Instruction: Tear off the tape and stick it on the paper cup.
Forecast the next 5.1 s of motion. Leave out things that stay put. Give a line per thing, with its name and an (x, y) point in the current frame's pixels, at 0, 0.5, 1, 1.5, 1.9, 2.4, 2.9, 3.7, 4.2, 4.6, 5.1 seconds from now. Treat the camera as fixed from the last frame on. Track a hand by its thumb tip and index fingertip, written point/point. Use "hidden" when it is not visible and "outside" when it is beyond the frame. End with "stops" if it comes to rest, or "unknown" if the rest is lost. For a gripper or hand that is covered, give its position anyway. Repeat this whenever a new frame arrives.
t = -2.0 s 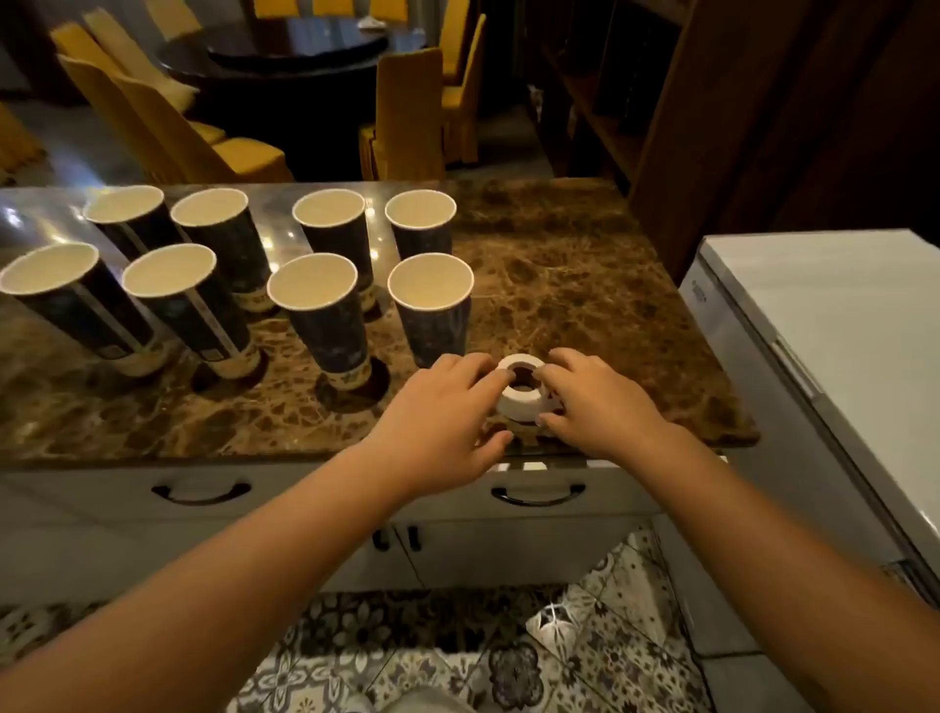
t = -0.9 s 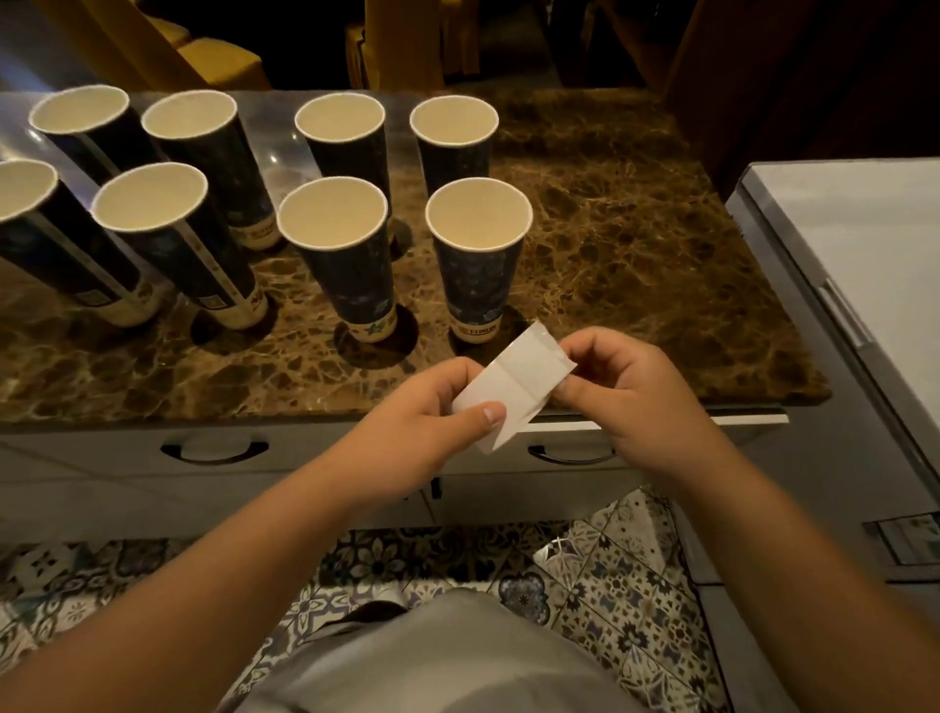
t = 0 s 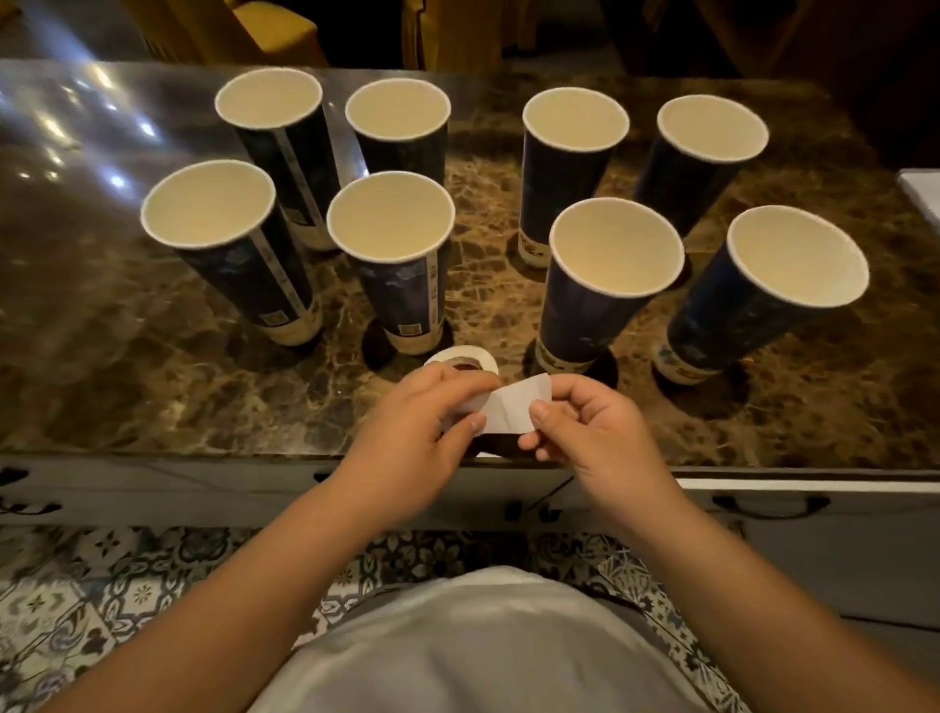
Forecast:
blue paper cup: (242, 253) (242, 253) (242, 253) (242, 253) (242, 253) (242, 253) (242, 253) (242, 253) (224, 259) (221, 397) (285, 423)
white tape label piece: (524, 404) (515, 404) (494, 410) (487, 422) (540, 389) (499, 432) (494, 454) (421, 422) (377, 432) (285, 425) (306, 468)
left hand: (479, 416)/(500, 379) (496, 416)/(503, 416) (479, 428)/(497, 418) (475, 426)/(497, 424) (446, 401)/(460, 378) (491, 411)/(484, 450) (481, 445)/(461, 437) (291, 341)/(203, 298) (280, 309)/(198, 254) (231, 425)/(255, 374) (316, 467)/(301, 395)
right hand: (531, 403)/(517, 390) (523, 408)/(537, 398) (486, 427)/(499, 423) (499, 414)/(501, 424) (569, 389)/(557, 405) (513, 432)/(520, 420) (502, 482)/(505, 456) (457, 401)/(449, 396) (418, 428)/(403, 412) (331, 414)/(317, 405) (327, 456)/(319, 448)

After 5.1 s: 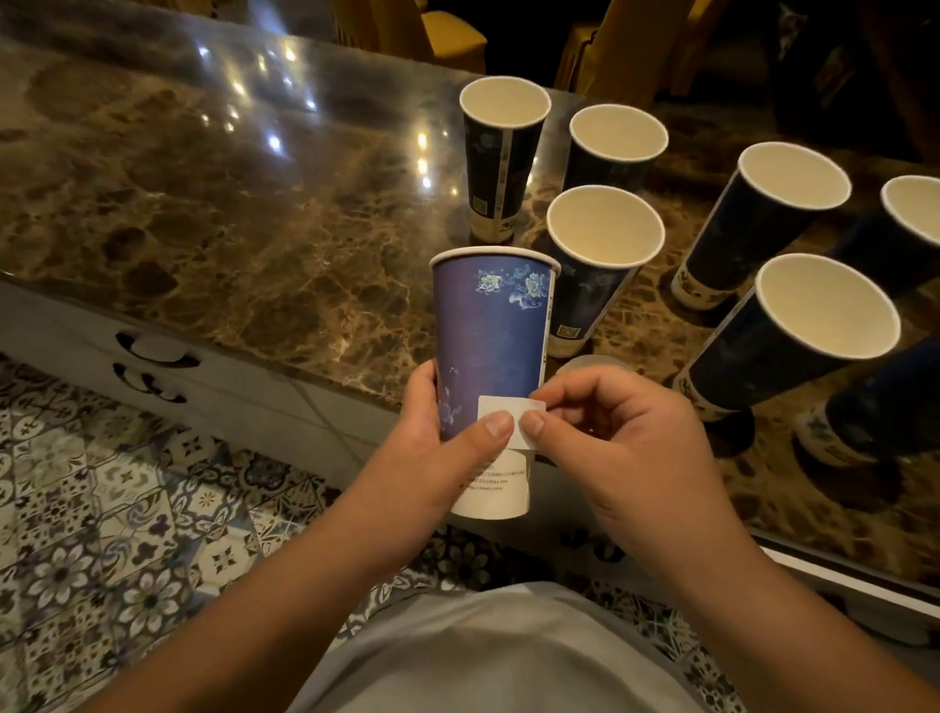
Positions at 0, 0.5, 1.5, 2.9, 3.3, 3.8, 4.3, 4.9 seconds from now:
white label tape roll: (590, 375) (590, 375) (590, 375) (648, 424) (641, 438) (645, 440) (644, 426) (633, 432)
blue paper cup: (493, 379) (538, 400) (454, 223) (464, 227) stops
white tape label piece: (510, 422) (536, 455) hidden (484, 278) stops
white tape label piece: hidden hidden hidden (621, 439) (610, 422) (618, 416) (608, 427) (649, 423)
left hand: (511, 425)/(484, 362) (548, 442)/(541, 374) (476, 281)/(430, 226) (597, 445)/(606, 435) (585, 430)/(604, 431) (594, 415)/(602, 426) (598, 435)/(616, 450) (592, 421)/(615, 425)
right hand: (523, 418)/(524, 409) (541, 443)/(582, 448) (626, 443)/(621, 443) (644, 449)/(657, 413) (641, 405)/(666, 382) (662, 443)/(661, 418) (600, 449)/(606, 435) (673, 419)/(660, 425)

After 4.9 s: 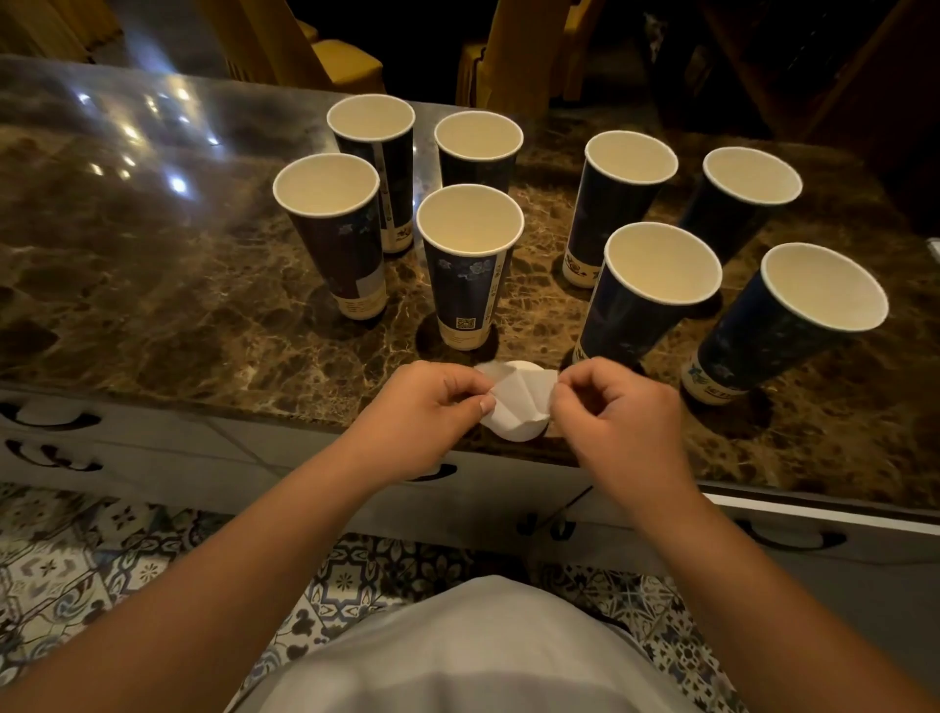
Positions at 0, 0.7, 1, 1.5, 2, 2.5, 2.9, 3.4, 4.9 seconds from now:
blue paper cup: (467, 265) (467, 265) (467, 265) (467, 265) (466, 264) (479, 316) (480, 347) (505, 362) (462, 262)
white tape label piece: (538, 391) (517, 409) (516, 424) (532, 414) (535, 428) (523, 385) (498, 399) (510, 410) (472, 320)
left hand: (490, 400)/(511, 399) (504, 403)/(499, 424) (502, 416)/(504, 428) (456, 350)/(444, 320) (482, 307)/(438, 250) (483, 304)/(481, 300) (480, 355)/(483, 330) (516, 404)/(501, 338) (438, 339)/(401, 285)
right hand: (556, 383)/(547, 391) (523, 424)/(529, 417) (532, 414)/(531, 380) (548, 405)/(546, 405) (553, 424)/(550, 420) (536, 380)/(540, 376) (508, 387)/(511, 384) (516, 389)/(553, 363) (532, 385)/(494, 316)

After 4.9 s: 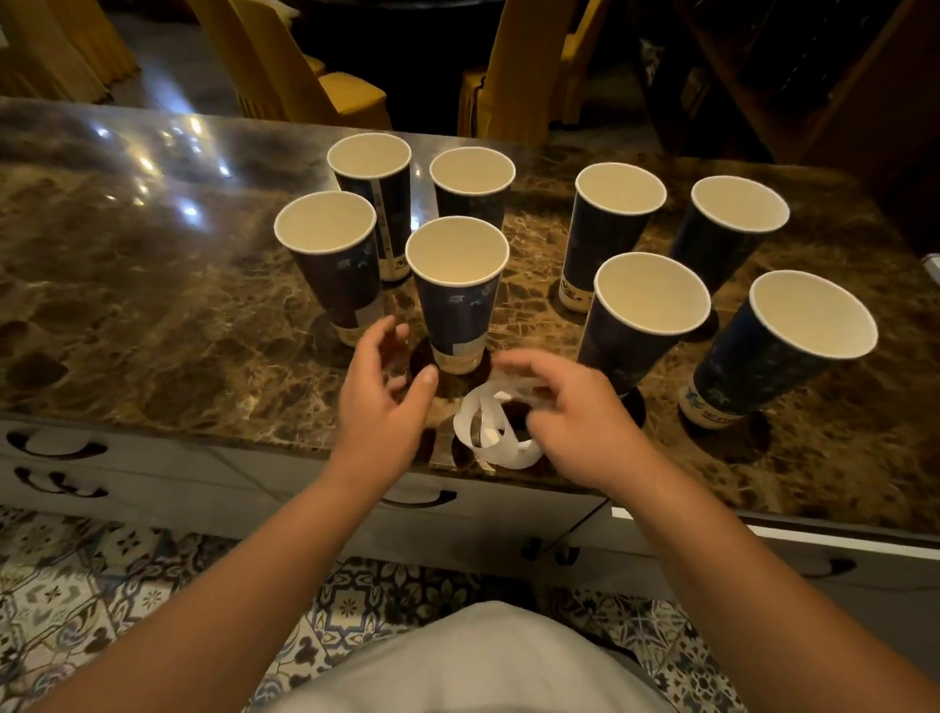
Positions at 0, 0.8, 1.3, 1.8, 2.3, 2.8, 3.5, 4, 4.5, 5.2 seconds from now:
white tape label piece: hidden (506, 448) (504, 440) (510, 439) (503, 450) (510, 453) (571, 405) (532, 424) (528, 451) (684, 422)
left hand: (434, 369)/(398, 316) (497, 450)/(505, 445) (501, 442)/(504, 439) (493, 449)/(509, 445) (489, 449)/(507, 443) (502, 446)/(511, 446) (454, 407)/(458, 397) (521, 424)/(529, 455) (526, 473)/(528, 464) (628, 411)/(596, 323)
right hand: (527, 414)/(488, 346) (536, 428)/(546, 386) (534, 453)/(537, 427) (507, 448)/(528, 445) (496, 449)/(502, 443) (510, 450)/(519, 458) (591, 409)/(576, 417) (543, 452)/(541, 432) (527, 461)/(532, 405) (687, 424)/(691, 403)

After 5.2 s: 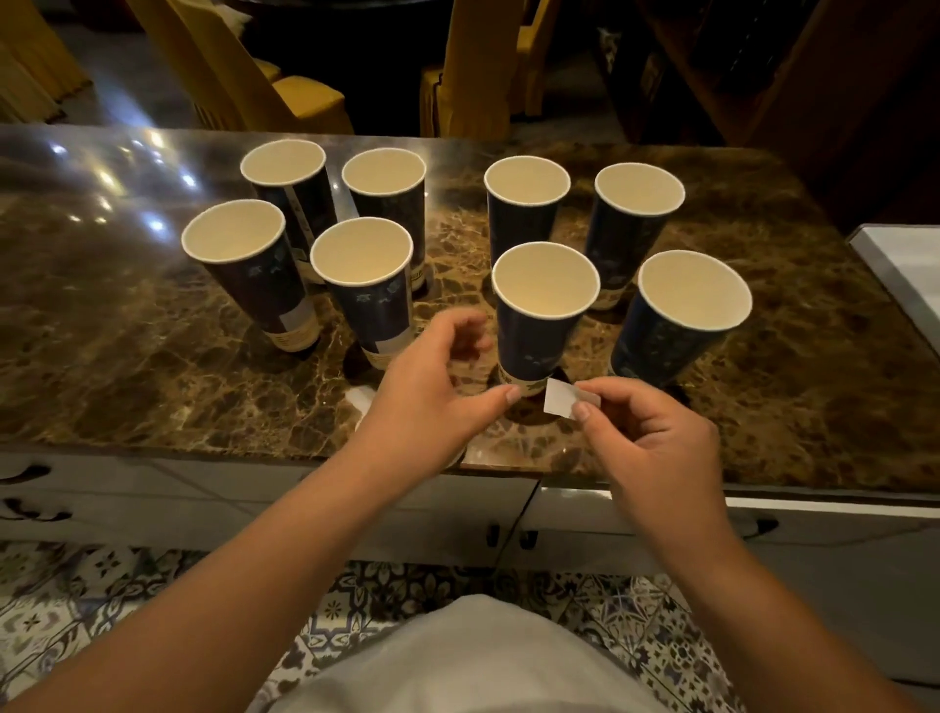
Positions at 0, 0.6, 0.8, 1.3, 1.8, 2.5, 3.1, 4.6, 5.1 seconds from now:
blue paper cup: (538, 316) (544, 342) (533, 348) (505, 358) (520, 370) (537, 371) (514, 307) stops
white tape label piece: (568, 400) (630, 400) (610, 404) (545, 391) (558, 405) (558, 406) (524, 365) (517, 360) (517, 360)
left hand: (522, 393)/(491, 312) (559, 328)/(521, 297) (539, 323)/(527, 315) (537, 393)/(494, 311) (556, 416)/(496, 310) (560, 408)/(518, 333) (532, 363)/(493, 268) (372, 419)/(375, 428) (444, 465)/(447, 447)
right hand: (574, 401)/(570, 381) (630, 410)/(635, 383) (611, 404)/(618, 372) (546, 383)/(550, 375) (559, 394)/(565, 387) (574, 396)/(588, 395) (536, 360)/(551, 313) (448, 473)/(431, 448) (413, 458)/(409, 436)

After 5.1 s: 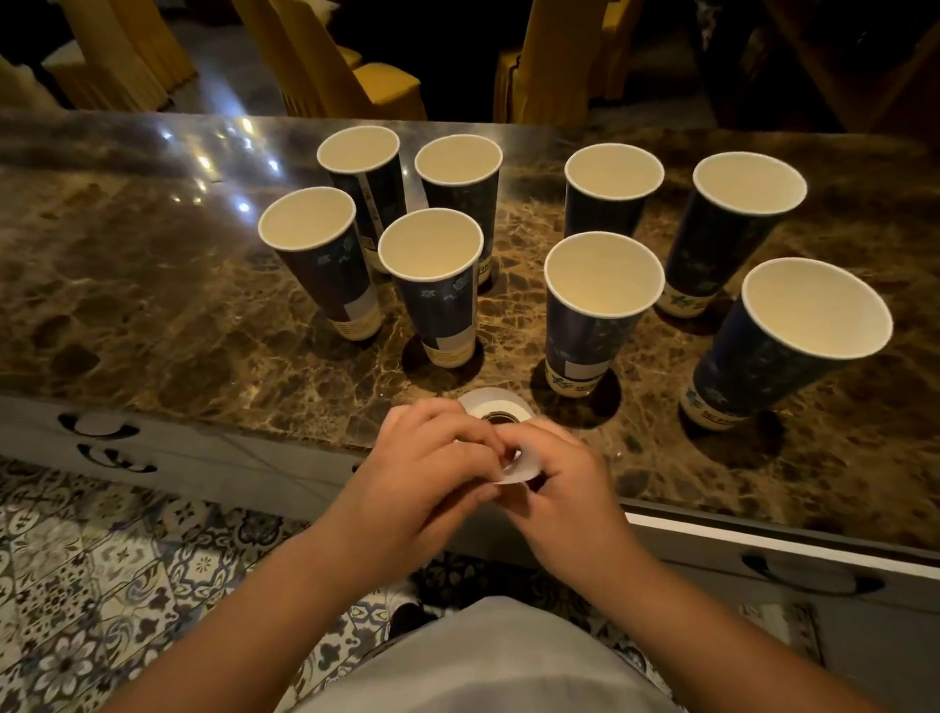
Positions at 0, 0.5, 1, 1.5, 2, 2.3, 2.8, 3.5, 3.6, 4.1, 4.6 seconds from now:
white tape label piece: hidden hidden hidden (536, 449) (535, 471) (544, 477) (555, 464) (553, 448) (539, 457) (529, 458) (623, 512)
left hand: (500, 482)/(504, 464) (519, 448)/(537, 470) (469, 411)/(483, 414) (513, 468)/(519, 471) (523, 478)/(546, 472) (535, 484)/(562, 478) (516, 463)/(533, 465) (531, 441)/(549, 503) (531, 435)/(544, 497) (520, 458)/(525, 487) (619, 527)/(626, 521)
right hand: (467, 470)/(465, 446) (559, 438)/(544, 426) (594, 422)/(614, 403) (542, 431)/(570, 393) (535, 473)/(532, 458) (539, 483)/(533, 476) (577, 455)/(561, 465) (574, 458)/(567, 445) (561, 475)/(556, 464) (565, 503)/(556, 489) (648, 506)/(637, 502)

